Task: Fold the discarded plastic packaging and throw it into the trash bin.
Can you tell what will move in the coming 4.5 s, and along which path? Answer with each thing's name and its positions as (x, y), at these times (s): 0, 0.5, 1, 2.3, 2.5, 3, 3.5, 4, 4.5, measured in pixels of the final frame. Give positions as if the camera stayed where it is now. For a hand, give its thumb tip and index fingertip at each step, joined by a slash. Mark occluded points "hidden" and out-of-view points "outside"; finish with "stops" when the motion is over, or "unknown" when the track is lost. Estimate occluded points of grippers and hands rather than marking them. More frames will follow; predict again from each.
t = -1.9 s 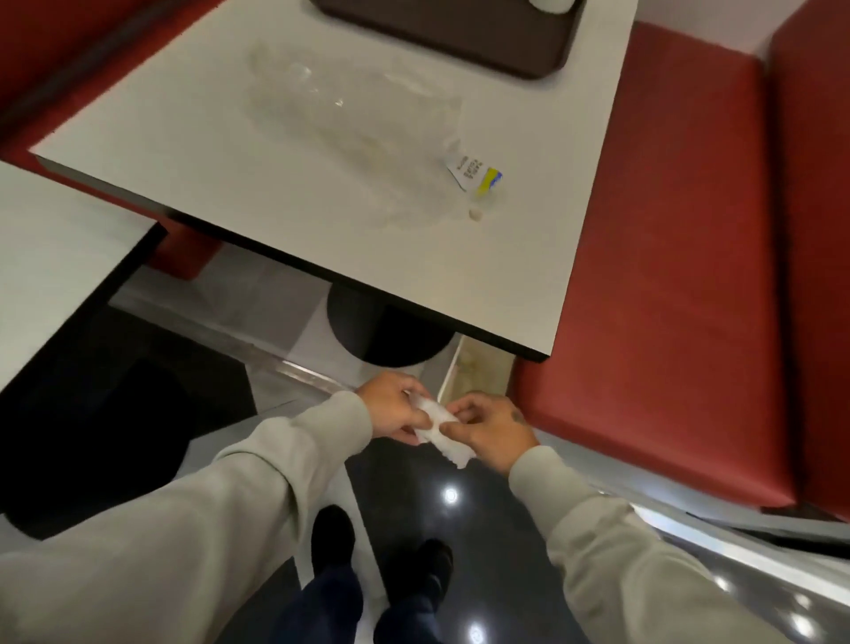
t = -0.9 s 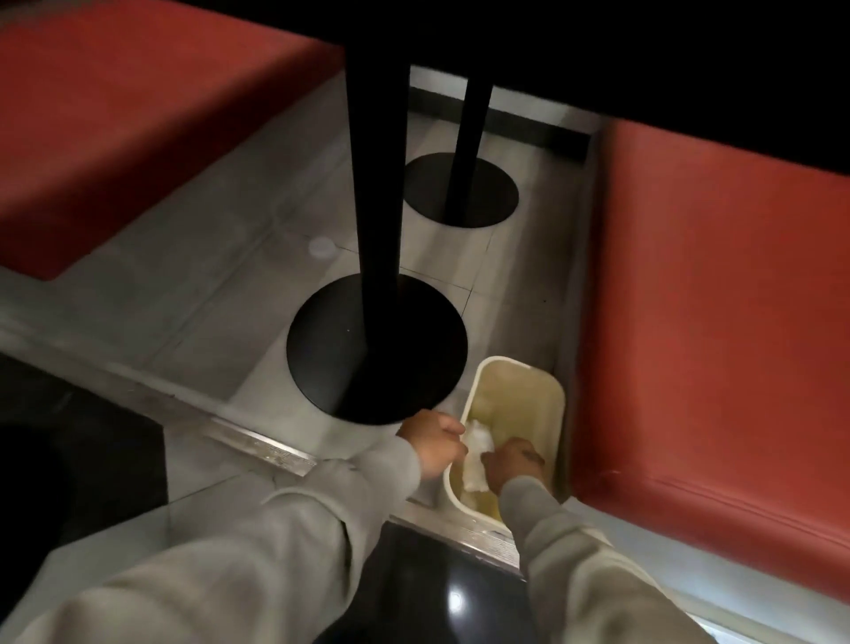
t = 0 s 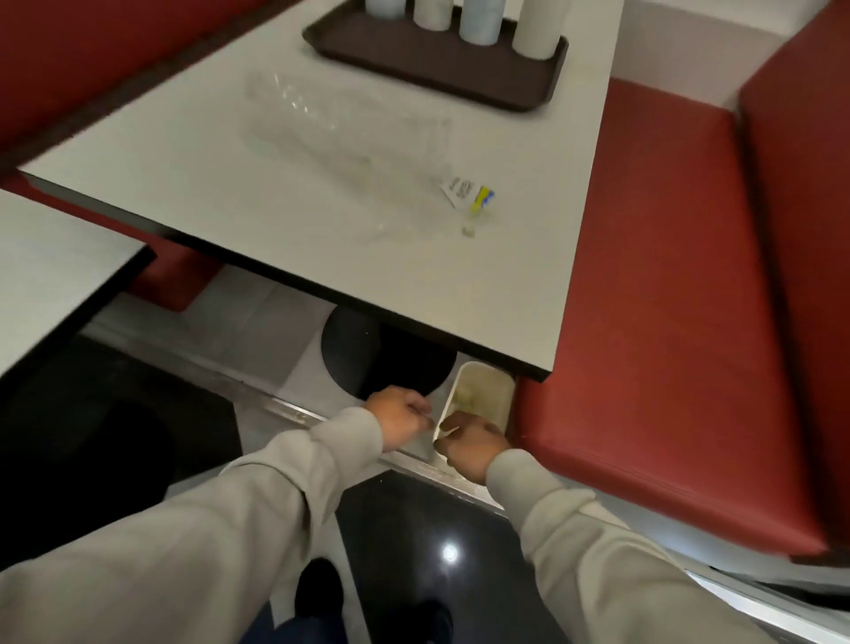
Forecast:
plain clear plastic sleeve: (343, 157) (343, 157) (343, 157) (330, 144) (332, 101) (349, 12) outside outside outside
left hand: (431, 420)/(433, 405) (385, 297)/(394, 286) (304, 65)/(311, 64) (269, 1)/(276, 24) outside outside outside outside outside
right hand: (436, 443)/(435, 427) (407, 325)/(404, 324) (425, 78)/(414, 83) (316, 39)/(311, 55) (333, 20)/(313, 4) outside outside outside outside

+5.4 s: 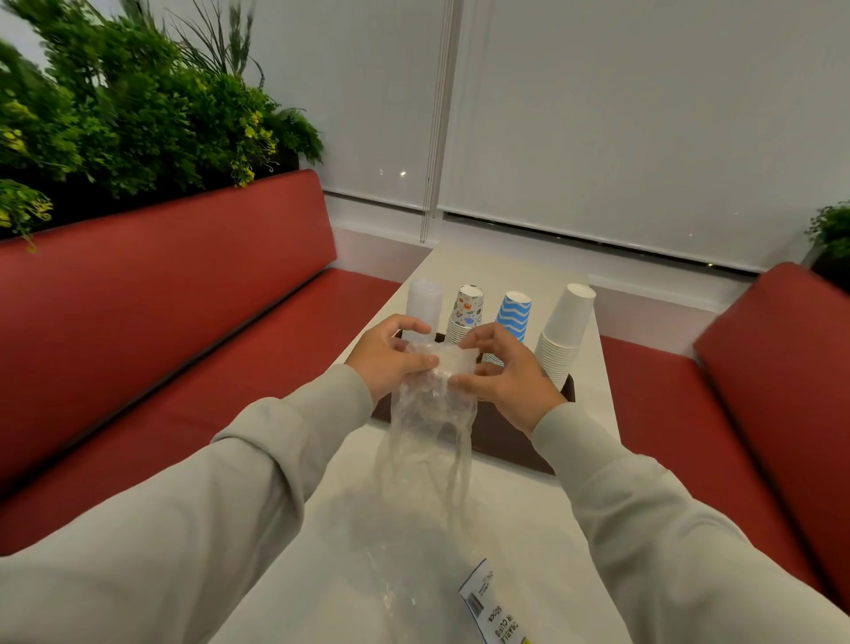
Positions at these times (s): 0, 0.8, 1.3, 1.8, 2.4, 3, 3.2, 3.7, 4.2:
plain clear plastic sleeve: (430, 425) (431, 417) (451, 426) (450, 422) (451, 413) (444, 403) (439, 389) (430, 386) (417, 389)
left hand: (438, 364)/(431, 338) (445, 358)/(447, 358) (451, 350)/(457, 344) (445, 382)/(456, 352) (460, 378)/(457, 341) (474, 394)/(447, 328) (461, 392)/(451, 329) (455, 385)/(456, 353) (449, 379)/(429, 326)
right hand: (446, 382)/(460, 350) (461, 382)/(459, 358) (477, 365)/(490, 350) (462, 387)/(465, 351) (472, 363)/(479, 350) (461, 357)/(487, 360) (466, 355)/(483, 357) (460, 346)/(453, 373) (429, 344)/(426, 351)

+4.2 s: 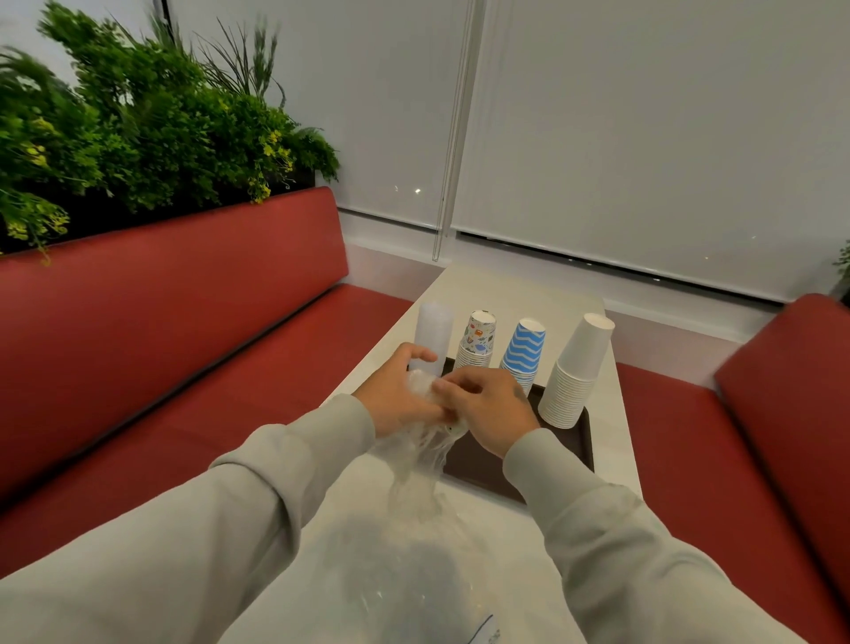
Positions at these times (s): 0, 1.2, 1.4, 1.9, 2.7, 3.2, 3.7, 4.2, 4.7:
plain clear plastic sleeve: (422, 428) (418, 415) (425, 400) (417, 409) (408, 415) (419, 410) (405, 407) (398, 439) (467, 600)
left hand: (457, 418)/(437, 358) (416, 413)/(425, 350) (420, 413)/(429, 357) (409, 412)/(402, 409) (406, 420)/(411, 416) (423, 410)/(425, 403) (402, 404)/(397, 394) (403, 432)/(406, 425) (457, 543)/(449, 540)
right hand: (437, 379)/(434, 385) (421, 398)/(418, 399) (435, 392)/(428, 386) (426, 403)/(422, 396) (402, 401)/(401, 407) (416, 409)/(426, 400) (407, 404)/(413, 399) (392, 430)/(402, 426) (460, 574)/(452, 554)

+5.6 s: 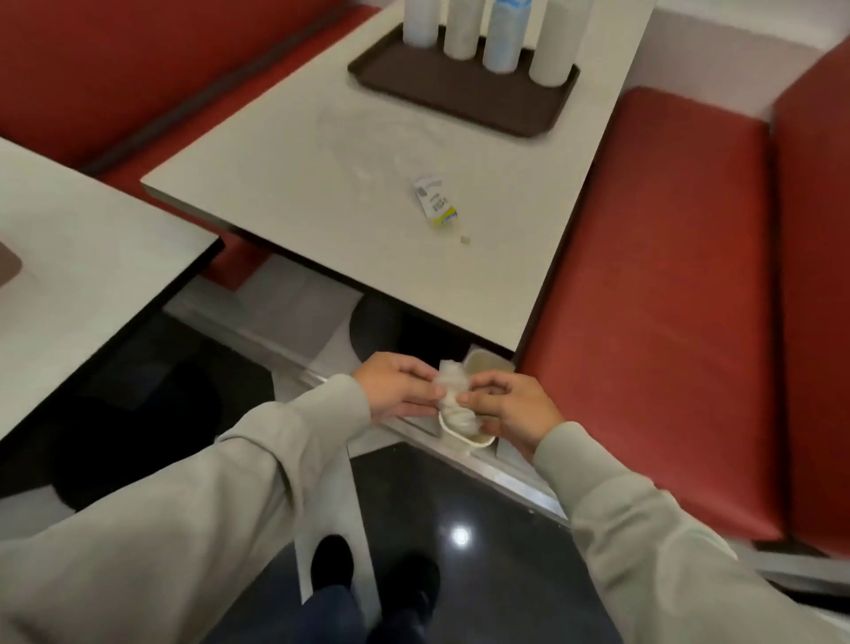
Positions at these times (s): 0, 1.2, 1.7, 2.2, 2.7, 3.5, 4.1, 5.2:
clear plastic bag with label: (392, 162) (392, 162) (392, 162) (392, 162) (392, 162) (392, 162) (397, 157) (402, 74)
left hand: (444, 396)/(443, 383) (440, 416)/(441, 403) (434, 409)/(437, 402) (405, 392)/(409, 384) (325, 212)/(335, 206) (335, 161)/(348, 141) (372, 150)/(377, 155) outside
right hand: (456, 404)/(462, 390) (463, 409)/(470, 411) (460, 398)/(470, 401) (400, 405)/(404, 399) (340, 218)/(345, 218) (382, 128)/(387, 126) (377, 106)/(392, 124) (444, 30)/(436, 23)

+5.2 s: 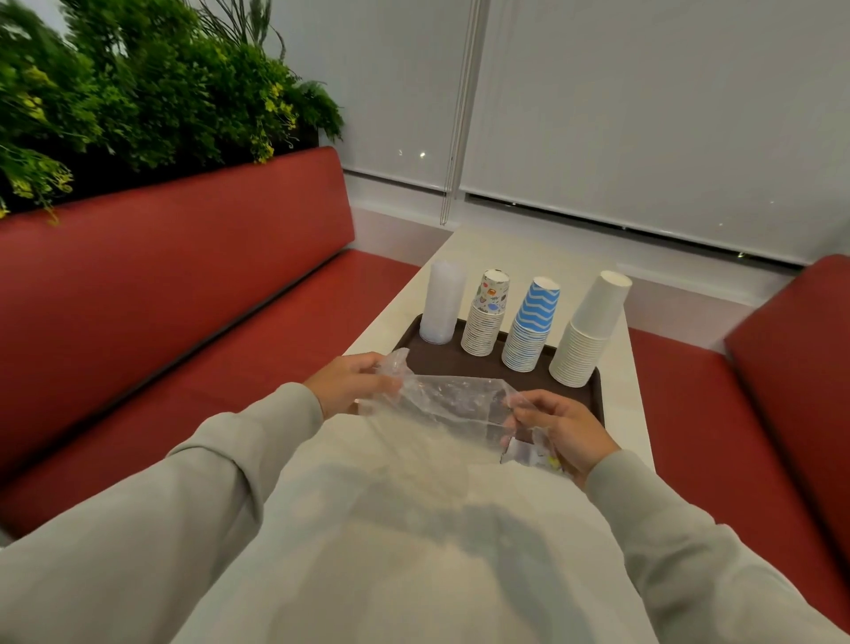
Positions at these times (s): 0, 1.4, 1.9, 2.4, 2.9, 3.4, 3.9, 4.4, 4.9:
clear plastic bag with label: (449, 422) (454, 429) (453, 421) (436, 404) (436, 402) (448, 381) (423, 378) (424, 363) (423, 375)
left hand: (405, 384)/(402, 373) (429, 349)/(426, 341) (430, 332)/(422, 339) (422, 309)/(413, 318) (436, 318)/(432, 314) (387, 348)/(395, 341) (382, 294)/(385, 298) (400, 332)/(403, 317) (376, 316)/(390, 313)
right hand: (514, 417)/(504, 408) (439, 361)/(442, 342) (452, 345)/(468, 331) (459, 351)/(463, 351) (433, 340)/(441, 322) (502, 310)/(502, 317) (486, 336)/(489, 324) (470, 298)/(487, 267) (439, 277)/(439, 289)

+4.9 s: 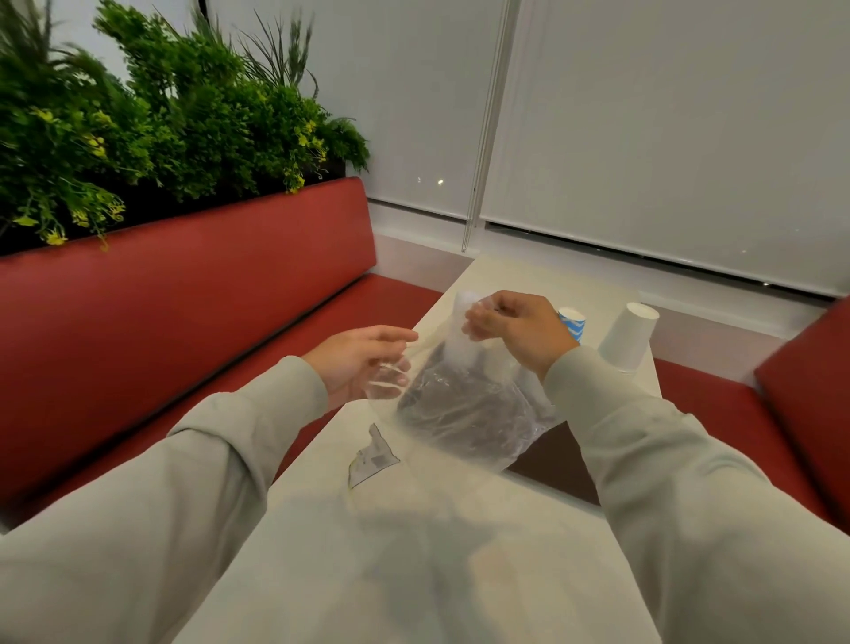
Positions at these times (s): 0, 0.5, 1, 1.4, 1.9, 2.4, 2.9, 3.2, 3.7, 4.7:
clear plastic bag with label: (452, 405) (459, 397) (460, 394) (438, 368) (435, 329) (428, 434) (415, 463) (412, 466) (409, 469) (404, 464)
left hand: (408, 346)/(420, 343) (386, 371)/(399, 365) (466, 364)/(462, 337) (431, 333)/(429, 323) (360, 309)/(393, 287) (374, 458)/(384, 447) (355, 508)/(363, 501) (349, 498)/(352, 508) (349, 501)/(339, 491) (335, 483)/(336, 491)
right hand: (470, 310)/(470, 321) (473, 299)/(470, 310) (443, 306)/(443, 313) (487, 371)/(490, 350) (508, 307)/(498, 301) (492, 455)/(475, 444) (464, 525)/(456, 531) (461, 512)/(463, 528) (462, 520)/(460, 500) (469, 494)/(460, 502)

